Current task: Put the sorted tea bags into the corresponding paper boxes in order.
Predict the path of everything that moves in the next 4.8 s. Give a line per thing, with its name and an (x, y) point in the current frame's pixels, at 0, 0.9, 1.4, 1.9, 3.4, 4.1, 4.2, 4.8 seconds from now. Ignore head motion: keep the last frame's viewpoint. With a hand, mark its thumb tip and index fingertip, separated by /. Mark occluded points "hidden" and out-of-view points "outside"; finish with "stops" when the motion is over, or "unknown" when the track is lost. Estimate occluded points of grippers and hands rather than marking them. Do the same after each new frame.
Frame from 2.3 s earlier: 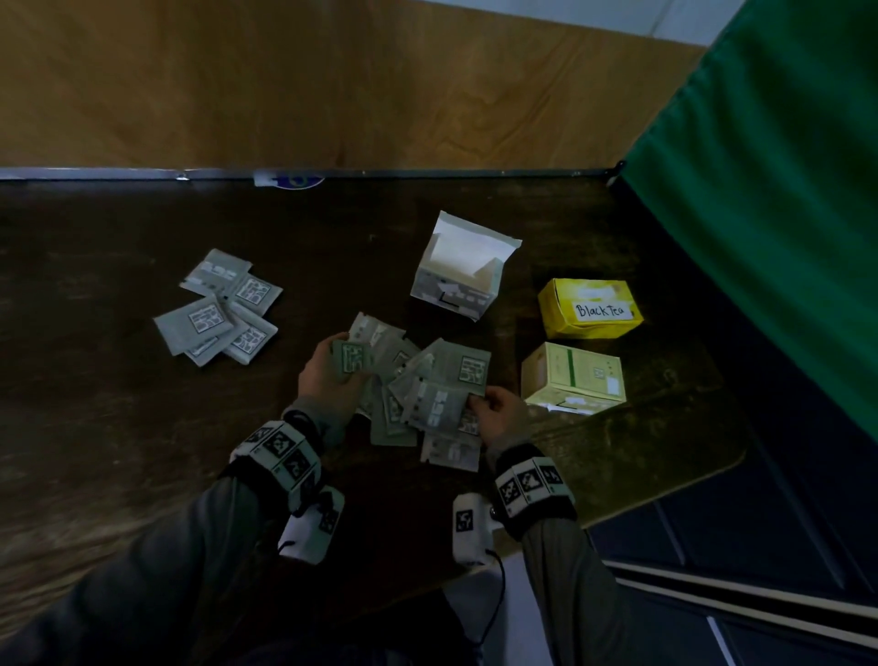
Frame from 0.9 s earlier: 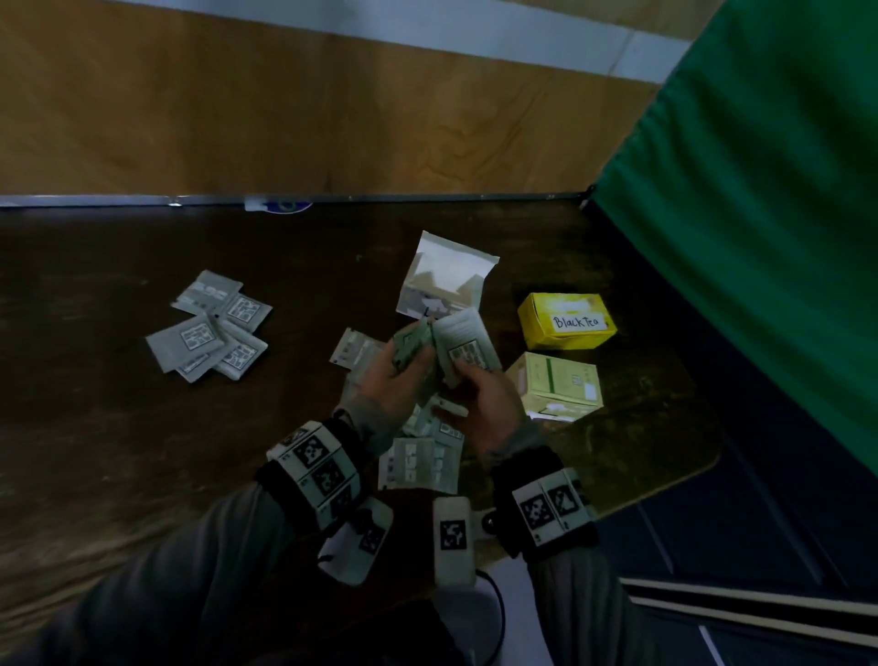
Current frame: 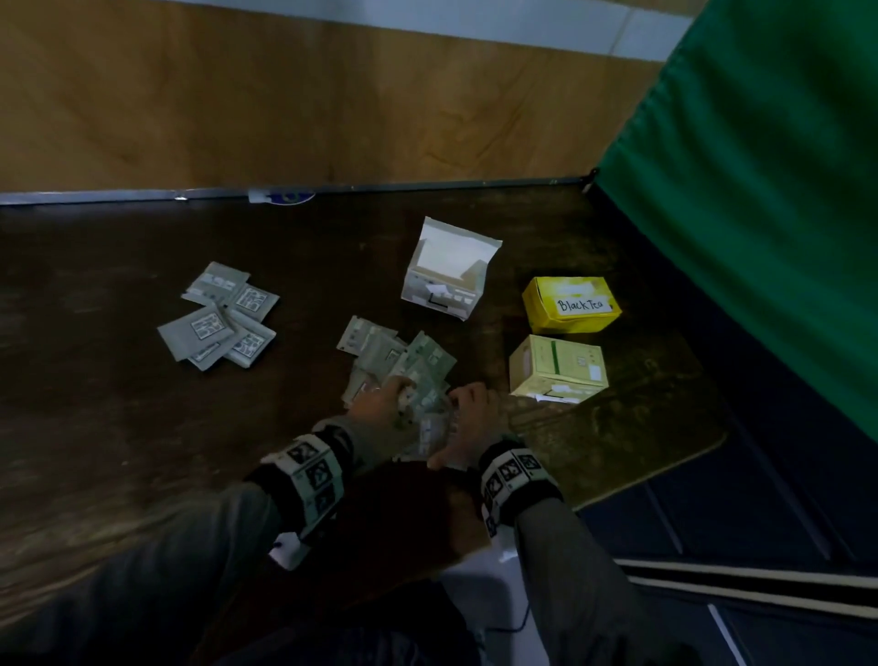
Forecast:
gray paper tea box: (447, 276) (447, 276) (447, 276) (447, 276) (456, 286) (469, 285) (468, 284) (457, 293)
small stack of gray-green tea bags: (402, 400) (420, 395) (420, 366) (422, 390) (451, 286) (450, 302) stops
gray tea bag: (434, 433) (460, 444) (469, 376) hidden hidden hidden hidden hidden
left hand: (416, 425)/(410, 385) (433, 432)/(439, 398) (438, 374)/(447, 349) (425, 380)/(428, 344) (432, 311)/(427, 253) (453, 325)/(438, 274) (453, 324)/(438, 274) (438, 331)/(416, 278)
right hand: (428, 460)/(453, 398) (458, 456)/(469, 441) (474, 382)/(478, 365) (403, 441)/(439, 329) (461, 276)/(466, 260) (439, 287)/(446, 301) (445, 281)/(450, 298) (459, 283)/(460, 277)

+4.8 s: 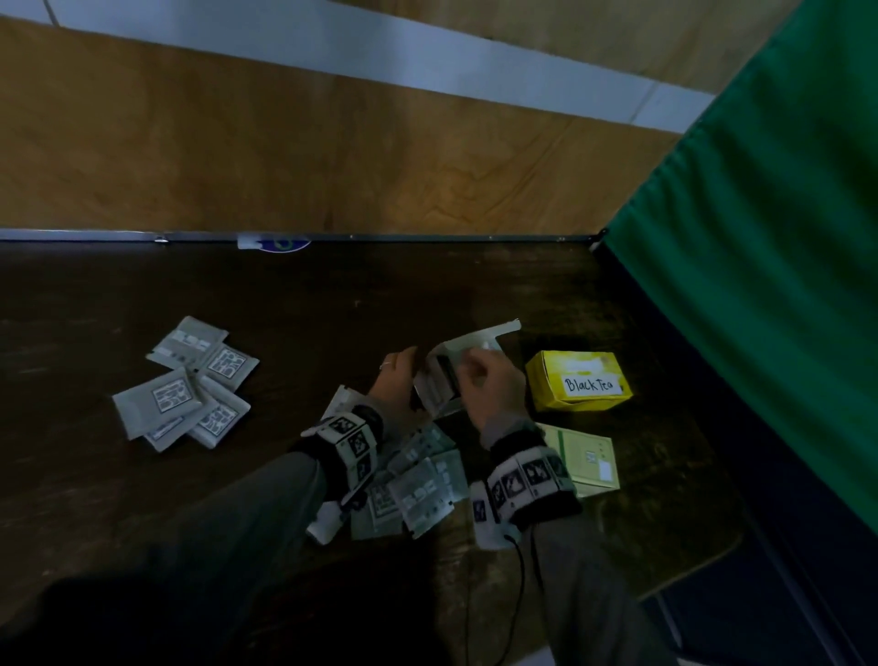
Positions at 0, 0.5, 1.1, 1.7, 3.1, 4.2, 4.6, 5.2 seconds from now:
small stack of gray-green tea bags: (447, 371) (470, 379) stops
large bunch of gray-green tea bags: (407, 479) (385, 476) (376, 466) (447, 472) (507, 571) (492, 627) (419, 525) (389, 508)
left hand: (433, 412)/(412, 347) (371, 461)/(372, 389) (364, 437)/(352, 423) (436, 457)/(447, 442) (497, 477)/(496, 448) (494, 494)/(501, 503) (422, 463)/(434, 437) (385, 518)/(395, 459)
right hand: (461, 363)/(462, 355) (392, 475)/(433, 421) (439, 452)/(437, 461) (471, 435)/(464, 421) (470, 528)/(478, 502) (419, 564)/(468, 447) (445, 536)/(471, 450) (416, 491)/(449, 474)

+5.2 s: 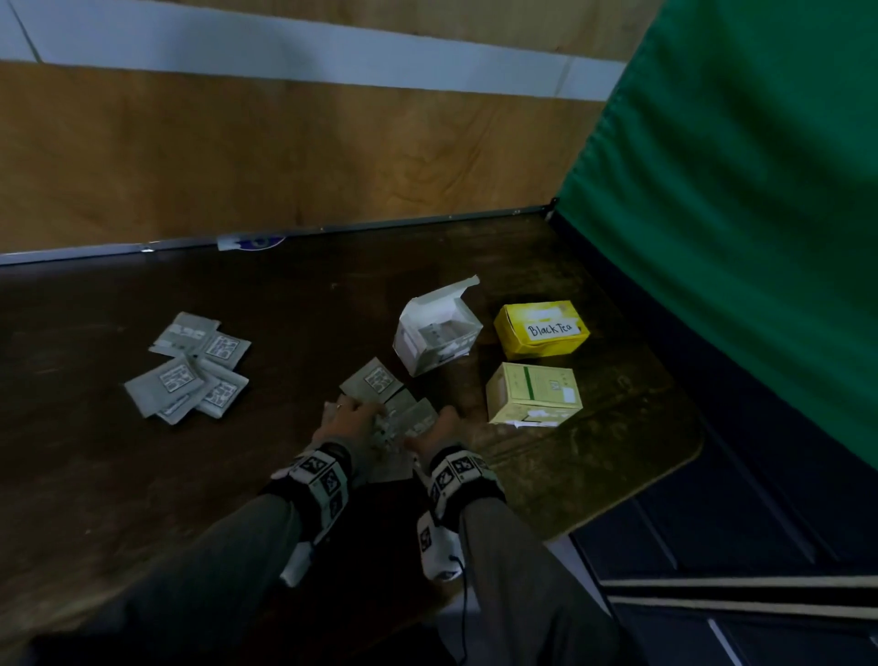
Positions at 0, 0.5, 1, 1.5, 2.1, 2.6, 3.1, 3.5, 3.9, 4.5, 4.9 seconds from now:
large bunch of gray-green tea bags: (377, 428) (396, 412) (376, 432) (301, 414) (299, 417) (316, 420) (330, 453) (272, 436) (268, 427) (313, 387) (323, 412)
gray tea bag: hidden hidden hidden (386, 457) (394, 458) (400, 472) (338, 438) hidden hidden hidden hidden
gray tea bag: hidden hidden hidden (338, 434) (338, 434) (338, 434) (331, 436) (326, 438) (337, 431) (361, 406) (329, 420)
left hand: (381, 458)/(384, 411) (415, 386)/(408, 384) (390, 390)/(393, 395) (314, 411)/(316, 395) (318, 408)/(314, 396) (341, 420)/(340, 398) (342, 455)/(346, 437) (288, 431)/(282, 402) (282, 422)/(275, 396) (330, 383)/(326, 344) (331, 385)/(343, 384)
right hand: (406, 435)/(435, 420) (407, 415)/(407, 398) (380, 442)/(377, 419) (369, 484)/(384, 392) (376, 477)/(393, 435) (407, 469)/(406, 444) (351, 410)/(341, 399) (328, 442)/(365, 402) (340, 422)/(344, 423) (358, 393)/(352, 391) (336, 382)/(340, 388)

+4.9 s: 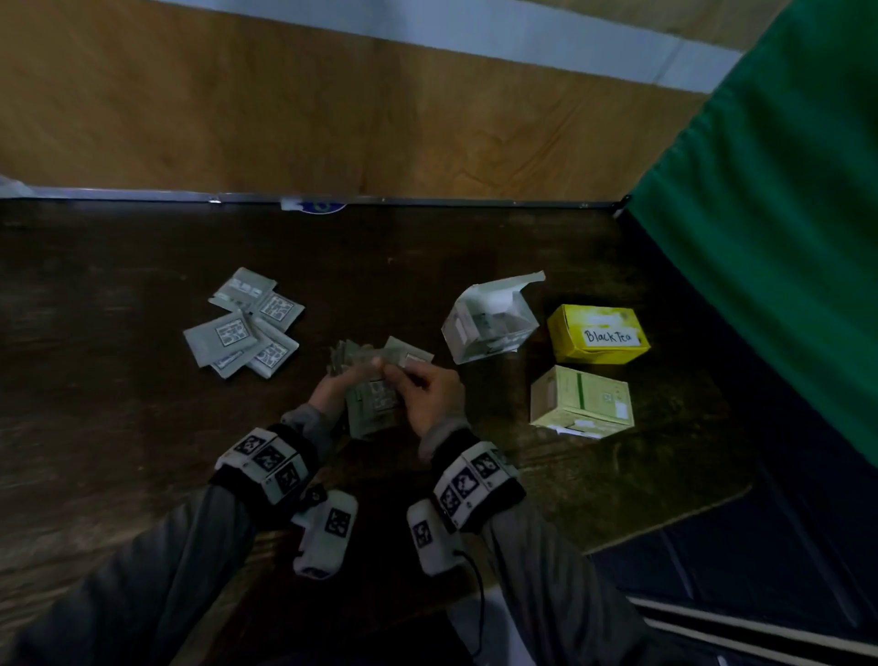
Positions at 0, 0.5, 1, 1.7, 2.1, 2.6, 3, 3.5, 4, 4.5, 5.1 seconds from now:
gray paper tea box: (490, 323) (490, 323) (490, 323) (490, 323) (492, 316) (451, 354) (444, 349) (452, 347) (461, 367) stops
large bunch of gray-green tea bags: (368, 391) (320, 388) (328, 388) (425, 390) (493, 451) (471, 455) (471, 457) (477, 455) (512, 359) (476, 373) (494, 381)
gray tea bag: (407, 353) (388, 356) (372, 342) hidden hidden hidden hidden hidden hidden hidden hidden
left hand: (379, 366)/(391, 365) (329, 376)/(326, 348) (344, 342)/(339, 357) (429, 365)/(439, 377) (486, 362)/(494, 326) (436, 385)/(473, 356) (436, 415)/(473, 363) (459, 380)/(469, 358) (436, 412)/(467, 394) (463, 433)/(477, 344) (484, 435)/(500, 351)
right hand: (385, 363)/(387, 369) (397, 374)/(399, 338) (392, 345)/(398, 327) (415, 412)/(429, 362) (477, 453)/(490, 426) (481, 462)/(488, 440) (477, 483)/(488, 438) (480, 475)/(494, 436) (492, 367)/(517, 350) (473, 376)/(479, 363) (475, 409)/(494, 363)

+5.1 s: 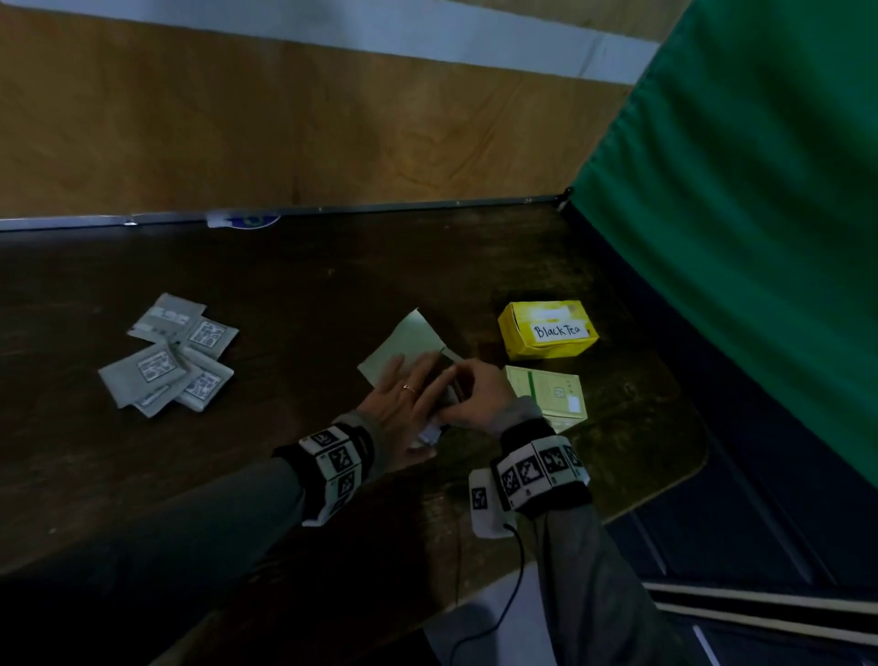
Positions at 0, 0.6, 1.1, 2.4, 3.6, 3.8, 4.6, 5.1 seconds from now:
bunch of gray tea bags: (170, 356) (170, 356) (170, 356) (216, 348) (277, 464) (294, 458) (329, 461) (327, 463)
left hand: (440, 449)/(449, 360) (437, 424)/(459, 370) (415, 406)/(445, 364) (231, 392)/(230, 343) (271, 480)/(267, 422) (297, 482)/(292, 397) (317, 472)/(343, 414) (316, 498)/(320, 414)
right hand: (427, 423)/(446, 371) (437, 405)/(440, 387) (434, 393)/(436, 381) (400, 488)/(432, 429) (270, 471)/(288, 442) (302, 458)/(303, 435) (332, 469)/(335, 434) (327, 486)/(332, 436)

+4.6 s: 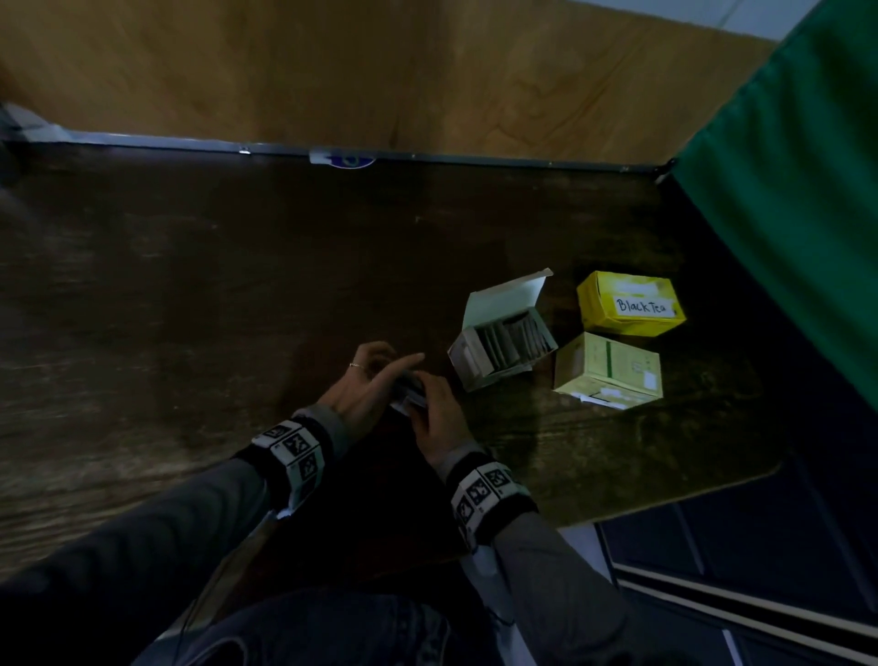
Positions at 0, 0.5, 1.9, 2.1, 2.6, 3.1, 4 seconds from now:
gray paper tea box: (502, 341) (502, 341) (496, 342) (499, 344) (506, 342) (496, 356) (481, 371)
bunch of gray tea bags: (407, 391) (404, 394) (515, 341) (511, 341) hidden hidden hidden
left hand: (393, 400)/(425, 351) (390, 424)/(401, 349) (472, 367)/(505, 351) (476, 371)/(496, 323) (494, 385)/(531, 335) (465, 410)/(529, 368) (448, 383)/(465, 358)
right hand: (407, 400)/(411, 370) (401, 414)/(409, 371) (522, 362)/(520, 330) (512, 343)/(529, 301) (540, 357)/(550, 325) (545, 355)/(551, 333) (519, 394)/(517, 385)

